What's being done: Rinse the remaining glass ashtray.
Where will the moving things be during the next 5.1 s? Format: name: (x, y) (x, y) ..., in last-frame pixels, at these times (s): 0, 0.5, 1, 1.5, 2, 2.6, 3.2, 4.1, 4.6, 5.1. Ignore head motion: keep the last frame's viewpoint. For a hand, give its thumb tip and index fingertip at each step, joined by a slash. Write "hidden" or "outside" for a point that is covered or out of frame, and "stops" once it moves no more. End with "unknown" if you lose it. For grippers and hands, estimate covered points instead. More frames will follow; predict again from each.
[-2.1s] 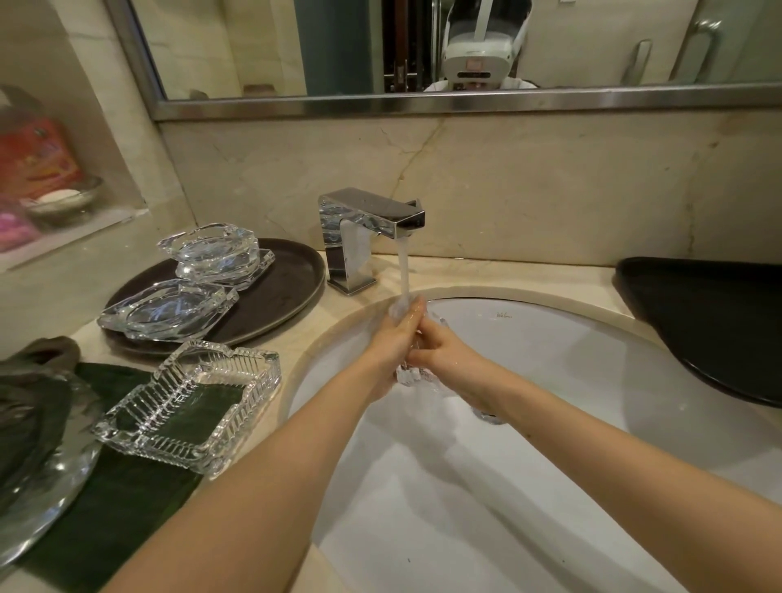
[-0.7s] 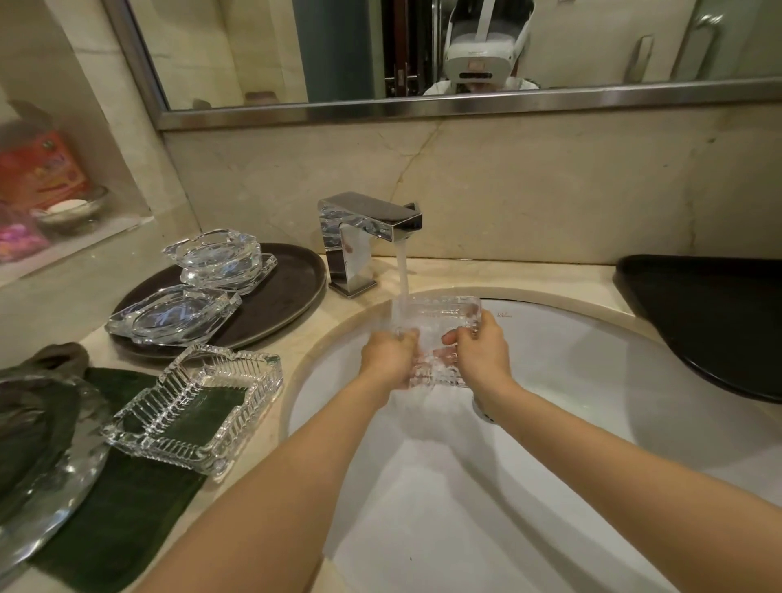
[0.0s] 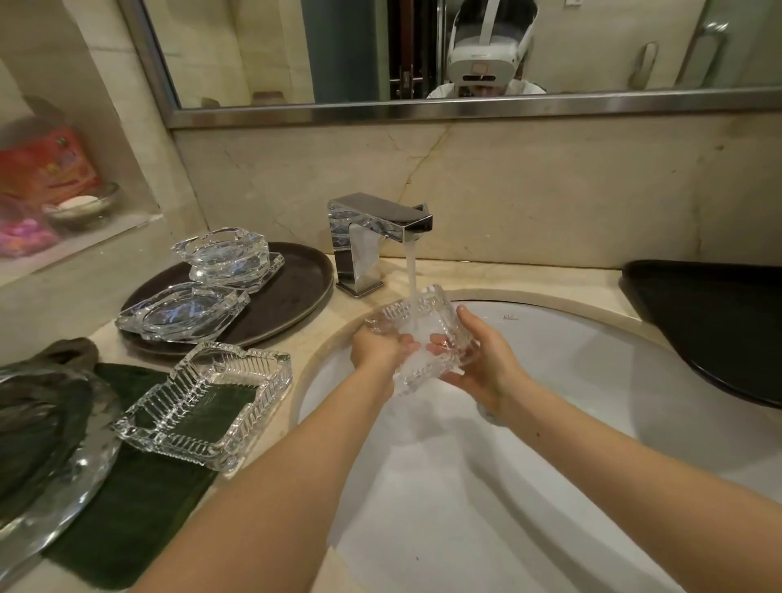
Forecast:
ribbed square glass ashtray: (423, 339) (457, 341) (445, 347) (466, 338) (458, 350) (449, 330) (432, 351) (436, 346) (419, 346) (426, 341)
left hand: (399, 337)/(400, 330) (426, 350)/(438, 345) (425, 350)/(428, 347) (436, 369)/(428, 317) (412, 368)/(419, 324) (429, 338)/(437, 335) (406, 304)/(419, 311) (408, 292)/(424, 310) (375, 312)/(392, 335) (393, 315)/(412, 330)
right hand: (448, 314)/(439, 323) (482, 335)/(479, 336) (457, 337)/(460, 318) (479, 354)/(501, 313) (493, 364)/(489, 317) (480, 338)/(488, 315) (432, 344)/(451, 348) (449, 330)/(440, 334) (443, 333)/(426, 322) (463, 304)/(434, 312)

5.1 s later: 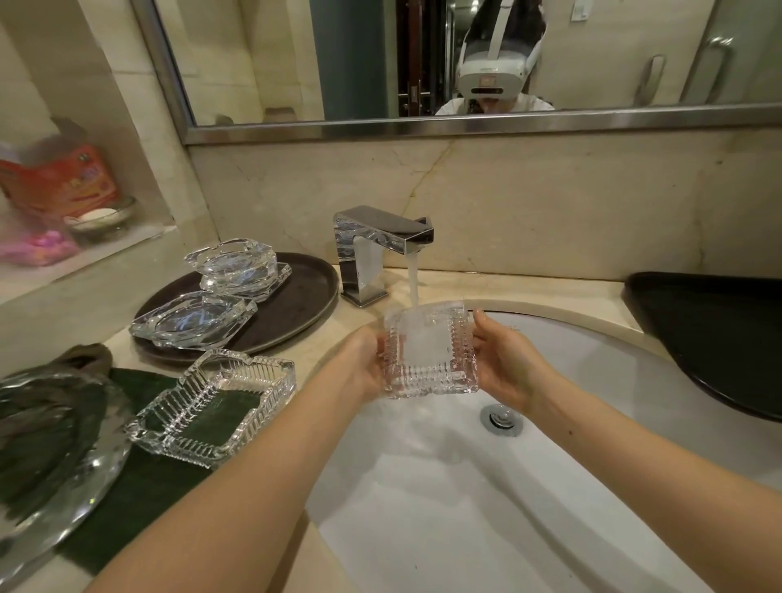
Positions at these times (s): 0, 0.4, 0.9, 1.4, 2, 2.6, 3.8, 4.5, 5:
ribbed square glass ashtray: (429, 351) (428, 375) (416, 345) (220, 319) (21, 421) (29, 419) (38, 418) stops
smooth octagonal glass ashtray: (193, 318) (193, 318) (193, 318) (193, 318) (193, 318) (193, 318) (203, 295) (433, 355) (436, 365)
left hand: (396, 325)/(414, 339) (396, 361)/(406, 383) (378, 367)/(377, 328) (92, 347)/(149, 307) outside outside (171, 292)/(168, 299) (410, 341)/(423, 345) (409, 339)/(418, 340)
right hand: (465, 314)/(436, 322) (452, 358)/(440, 368) (429, 380)/(424, 328) (259, 351)/(228, 339) outside (14, 445)/outside (250, 286)/(246, 282) (461, 358)/(455, 344) (455, 371)/(458, 339)

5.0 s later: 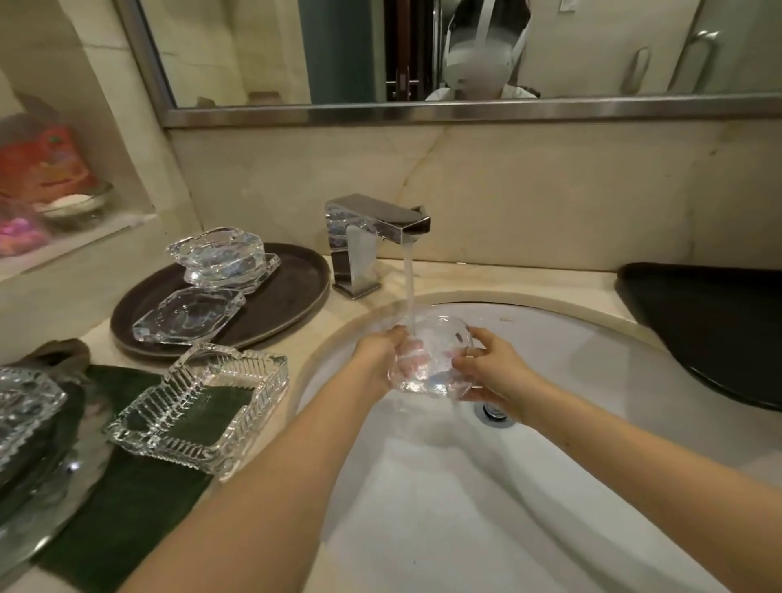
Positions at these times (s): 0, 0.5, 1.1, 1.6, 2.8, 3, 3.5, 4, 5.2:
smooth octagonal glass ashtray: (431, 357) (429, 364) (436, 348) (408, 337) (429, 349) (429, 347) (427, 346) (416, 338) (422, 340)
left hand: (403, 331)/(412, 332) (420, 327)/(407, 336) (427, 354)/(428, 335) (390, 313)/(395, 310) (418, 317)/(425, 318) (417, 312)/(416, 308) (407, 312)/(410, 313) (399, 302)/(399, 320) (382, 304)/(406, 326)
right hand: (450, 363)/(453, 331) (452, 370)/(443, 339) (458, 339)/(459, 296) (414, 378)/(411, 337) (412, 390)/(420, 349) (411, 386)/(429, 342) (418, 313)/(426, 317) (418, 348)/(403, 317) (446, 312)/(421, 315)

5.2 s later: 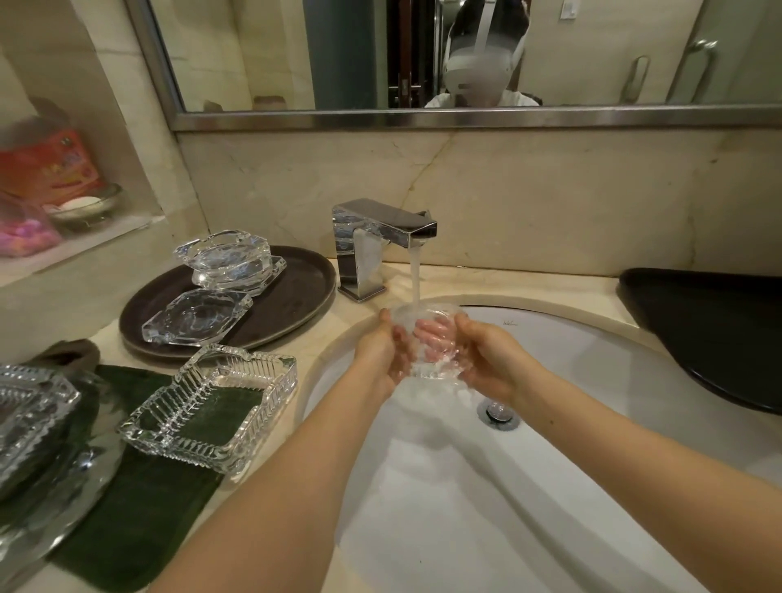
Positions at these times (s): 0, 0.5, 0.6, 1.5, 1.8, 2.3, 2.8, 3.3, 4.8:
smooth octagonal glass ashtray: (428, 342) (432, 344) (429, 354) (427, 351) (426, 341) (422, 342) (422, 339) (430, 347) (452, 332)
left hand: (388, 307)/(411, 329) (434, 316)/(394, 318) (402, 304)/(394, 331) (409, 309)/(430, 337) (404, 311)/(428, 323) (405, 313)/(424, 318) (411, 312)/(417, 314) (393, 295)/(418, 331) (425, 344)/(417, 334)
right hand: (451, 316)/(426, 318) (445, 324)/(421, 324) (448, 328)/(424, 329) (406, 369)/(397, 336) (406, 381)/(421, 333) (422, 397)/(429, 346) (432, 380)/(453, 322) (448, 292)/(427, 319) (470, 326)/(471, 327)

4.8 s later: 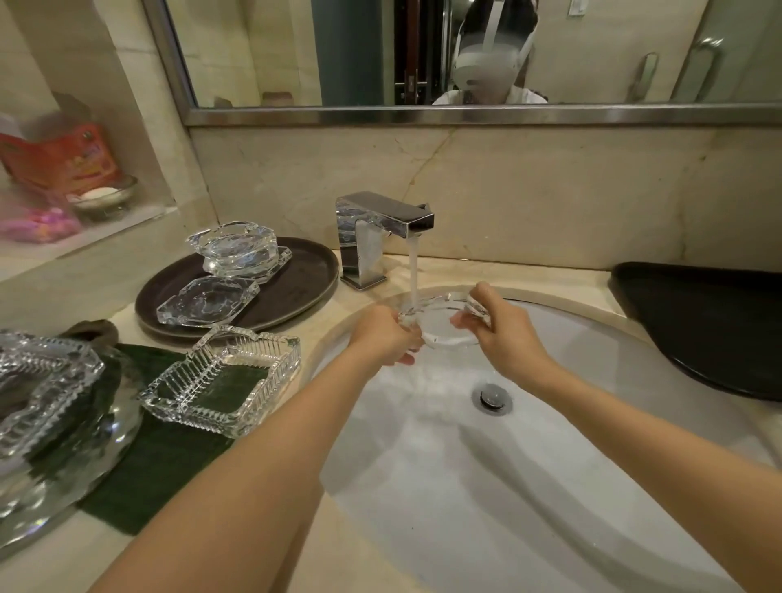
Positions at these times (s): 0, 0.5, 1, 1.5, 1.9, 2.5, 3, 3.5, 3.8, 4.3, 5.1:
smooth octagonal glass ashtray: (446, 318) (434, 327) (247, 315) (230, 353) (226, 367) stops
smooth octagonal glass ashtray: (208, 301) (208, 301) (208, 301) (208, 301) (208, 301) (210, 303) (278, 259) (423, 324) (437, 331) (428, 337) (439, 345)
left hand: (421, 330)/(415, 321) (399, 329)/(408, 310) (228, 296)/(214, 302) (215, 339)/(194, 338) (189, 285)/(175, 299) (185, 304)/(177, 303) (243, 252)/(248, 250) (396, 322)/(406, 311) (411, 329)/(413, 306) (419, 307)/(406, 295) (419, 312)/(430, 308)
right hand: (464, 313)/(465, 313) (456, 324)/(460, 317) (288, 302)/(296, 274) (261, 342)/(274, 330) (245, 290)/(272, 301) (239, 299)/(250, 288) (314, 254)/(319, 242) (440, 331)/(437, 311) (457, 334)/(451, 312) (449, 333)/(439, 308) (467, 324)/(451, 305)

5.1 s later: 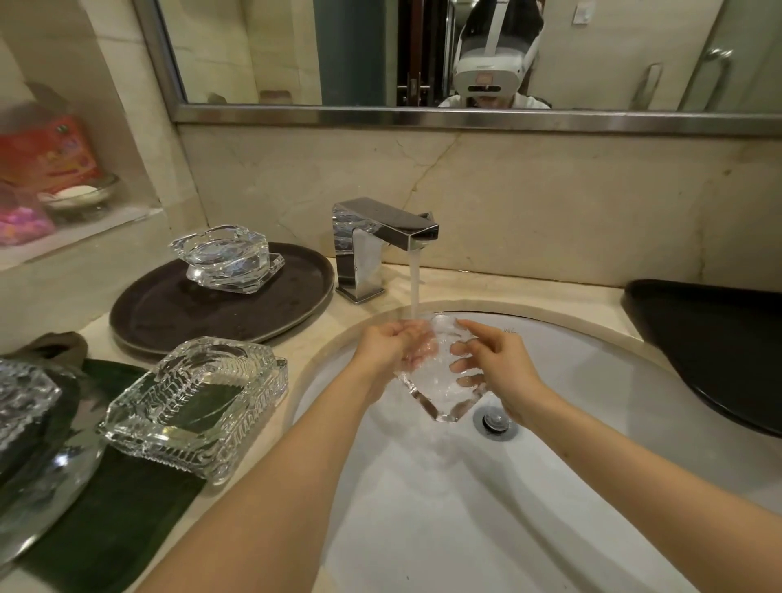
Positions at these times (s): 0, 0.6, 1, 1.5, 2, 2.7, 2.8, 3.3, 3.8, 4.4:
smooth octagonal glass ashtray: (440, 366) (438, 346) (433, 358) (423, 351) (434, 349) (422, 338) (416, 326) (423, 345) (419, 363) (415, 337)
left hand: (419, 329)/(431, 325) (408, 323)/(420, 325) (426, 341)/(416, 329) (409, 318)/(401, 314) (400, 313)/(421, 319) (400, 316)/(401, 300) (393, 305)/(389, 292) (407, 330)/(396, 306) (408, 323)/(405, 339) (392, 333)/(399, 323)
right hand: (471, 343)/(454, 321) (439, 341)/(440, 321) (446, 348)/(440, 331) (432, 353)/(430, 330) (444, 311)/(430, 321) (429, 336)/(433, 308) (419, 341)/(424, 325) (442, 331)/(437, 347) (427, 326)/(423, 348) (445, 317)/(426, 339)

